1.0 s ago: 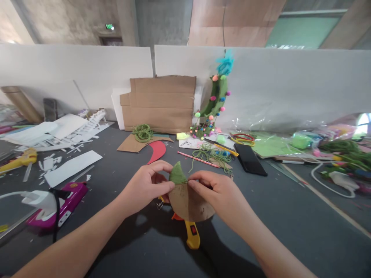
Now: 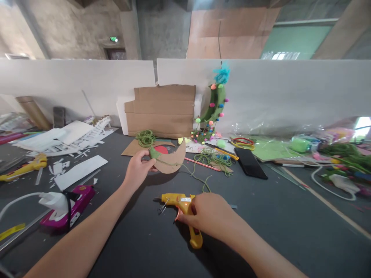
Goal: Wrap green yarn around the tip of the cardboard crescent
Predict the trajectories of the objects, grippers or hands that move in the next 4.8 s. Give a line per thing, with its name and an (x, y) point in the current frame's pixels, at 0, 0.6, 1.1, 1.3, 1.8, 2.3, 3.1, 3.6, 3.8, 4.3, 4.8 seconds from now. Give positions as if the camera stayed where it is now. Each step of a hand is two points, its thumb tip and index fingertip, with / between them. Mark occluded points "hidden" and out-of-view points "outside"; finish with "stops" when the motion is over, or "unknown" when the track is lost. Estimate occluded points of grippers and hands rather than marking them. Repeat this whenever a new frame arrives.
cardboard crescent with green-wrapped tip: (170, 164) (169, 163) (178, 174) (178, 177) (178, 179) (178, 179) (179, 178) (181, 177) (177, 171) (170, 159) (182, 182)
yellow hot glue gun: (185, 207) (197, 172) (198, 175) (194, 178) (192, 179) (194, 178) (197, 175) (202, 172) (204, 169) (181, 193) (196, 226)
green yarn strand: (188, 169) (188, 169) (188, 169) (188, 169) (188, 169) (188, 169) (188, 169) (188, 169) (188, 169) (188, 169) (186, 181)
left hand: (157, 159)/(154, 158) (157, 158)/(154, 156) (166, 163)/(162, 159) (167, 165)/(164, 162) (168, 166)/(165, 163) (168, 166)/(165, 163) (168, 166)/(167, 163) (167, 166)/(167, 163) (163, 162)/(163, 159) (156, 155)/(154, 152) (171, 173)/(172, 170)
right hand: (180, 212)/(199, 221) (197, 188)/(191, 180) (188, 179)/(185, 176) (185, 183)/(182, 175) (182, 184)/(181, 180) (185, 184)/(184, 180) (187, 180)/(185, 180) (193, 176)/(192, 175) (195, 179)/(193, 177) (179, 196)/(189, 213) (189, 182)/(188, 181)

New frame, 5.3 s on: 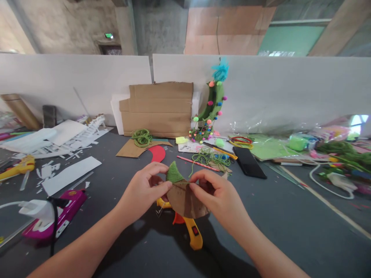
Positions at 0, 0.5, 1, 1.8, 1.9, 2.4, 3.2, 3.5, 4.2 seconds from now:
cardboard crescent with green-wrapped tip: (187, 200) (190, 208) (191, 215) (188, 220) (188, 222) (164, 189) (183, 239) (189, 224) (173, 234)
green yarn strand: (188, 183) (187, 187) (188, 188) (186, 192) (185, 192) (191, 177) (181, 198) (185, 197) (175, 197)
left hand: (173, 183)/(172, 178) (175, 188)/(178, 183) (181, 188)/(185, 182) (180, 190)/(181, 186) (181, 193)/(181, 188) (153, 166)/(155, 163) (179, 197)/(184, 186) (177, 190)/(185, 194) (182, 185)/(186, 179)
right hand: (193, 185)/(190, 187) (193, 186)/(186, 188) (191, 188)/(189, 193) (189, 191)/(188, 196) (187, 192)/(186, 198) (198, 173)/(197, 177) (185, 197)/(182, 203) (190, 199)/(183, 201) (176, 195)/(180, 201)

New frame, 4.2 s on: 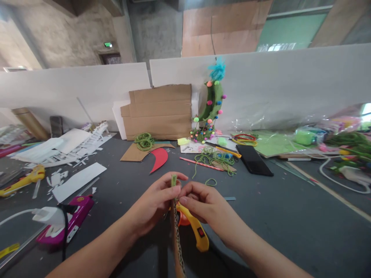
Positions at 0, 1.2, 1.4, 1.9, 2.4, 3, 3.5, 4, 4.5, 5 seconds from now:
cardboard crescent with green-wrapped tip: (177, 236) (148, 242) (153, 242) (161, 240) (163, 229) (151, 200) (156, 202) (168, 218) (170, 218) (165, 213)
yellow hot glue gun: (191, 221) (191, 221) (191, 221) (191, 221) (191, 221) (181, 229) (237, 192) (215, 173) (218, 178) (202, 186)
green yarn strand: (177, 199) (181, 191) (185, 190) (189, 195) (196, 172) (190, 187) stops
left hand: (183, 186)/(187, 181) (178, 176)/(191, 176) (177, 176)/(192, 174) (179, 200)/(189, 194) (174, 184)/(177, 182) (158, 169)/(157, 170) (161, 170)/(161, 169) (174, 183)/(175, 182) (174, 182)/(175, 181) (168, 174)/(170, 170)
right hand: (178, 197)/(182, 202) (185, 190)/(187, 188) (186, 190)/(181, 190) (189, 193)/(193, 199) (205, 169)/(200, 164) (194, 226)/(202, 233) (229, 201)/(221, 187) (195, 182)/(192, 169) (203, 186)/(201, 174) (192, 186)/(198, 189)

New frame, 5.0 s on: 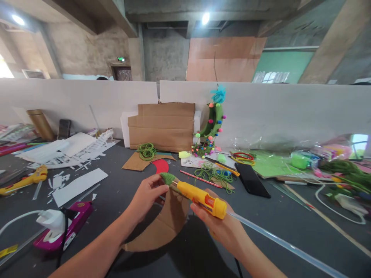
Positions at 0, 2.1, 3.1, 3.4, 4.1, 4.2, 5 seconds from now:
cardboard crescent with green-wrapped tip: (165, 225) (169, 220) (156, 205) (164, 229) (175, 235) stops
yellow hot glue gun: (203, 200) (207, 199) (194, 219) (204, 227) stops
green yarn strand: (196, 180) (196, 180) (196, 180) (189, 202) (193, 212) (192, 215) (191, 210)
left hand: (170, 186)/(172, 183) (173, 187)/(171, 189) (160, 176)/(163, 174) (171, 189)/(176, 185) (183, 208)/(187, 208) (184, 210)/(189, 208) (183, 206)/(186, 209)
right hand: (192, 200)/(198, 203) (195, 204)/(197, 207) (194, 224)/(208, 242) (189, 205)/(187, 187) (197, 209)/(194, 213) (196, 212)/(193, 217) (195, 205)/(198, 212)

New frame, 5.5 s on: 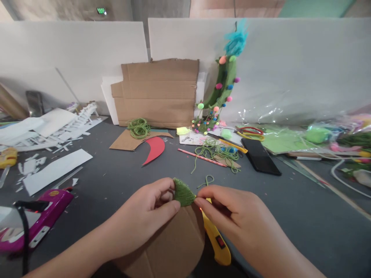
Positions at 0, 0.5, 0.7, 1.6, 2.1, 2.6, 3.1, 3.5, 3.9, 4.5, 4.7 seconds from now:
cardboard crescent with green-wrapped tip: (167, 249) (164, 252) (163, 254) (160, 259) (160, 262) (163, 266) (163, 267) (193, 197) (217, 189) (207, 246) (202, 243)
green yarn strand: (194, 199) (192, 206) (189, 208) (187, 211) (186, 212) (188, 224) (195, 222) (196, 225) (192, 223) (196, 208) (194, 204)
left hand: (179, 201)/(179, 206) (179, 206)/(180, 210) (176, 208)/(178, 212) (172, 212)/(171, 214) (175, 214)/(171, 214) (177, 218)/(171, 218) (169, 220)/(177, 221) (184, 228)/(198, 199) (182, 201)/(197, 196) (180, 196)/(202, 197) (178, 191)/(197, 184)
right hand: (198, 197)/(196, 208) (195, 201)/(195, 216) (194, 204)/(193, 218) (190, 209)/(191, 223) (188, 210)/(189, 225) (188, 225)/(189, 234) (195, 219)/(193, 231) (207, 230)/(194, 234) (200, 229)/(193, 234) (200, 210)/(202, 220) (200, 206)/(196, 204)

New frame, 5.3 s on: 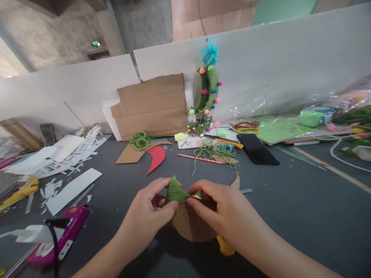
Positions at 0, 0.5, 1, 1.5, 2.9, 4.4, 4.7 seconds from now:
cardboard crescent with green-wrapped tip: (194, 225) (173, 172) (165, 168) (176, 178) (180, 173) (181, 173) (178, 183)
yellow hot glue gun: (223, 245) (223, 245) (183, 212) (203, 164) (182, 194) (182, 194) (185, 189)
green yarn strand: (188, 197) (202, 161) (210, 173) stops
left hand: (177, 200)/(182, 187) (155, 169)/(155, 159) (148, 167)/(150, 159) (158, 173)/(160, 165) (159, 174)/(159, 170) stops
right hand: (190, 197)/(190, 197) (223, 165)/(216, 159) (197, 222)/(201, 217) (196, 177)/(197, 177) (183, 197)/(188, 200) (185, 196)/(185, 193) (187, 190)/(183, 183)

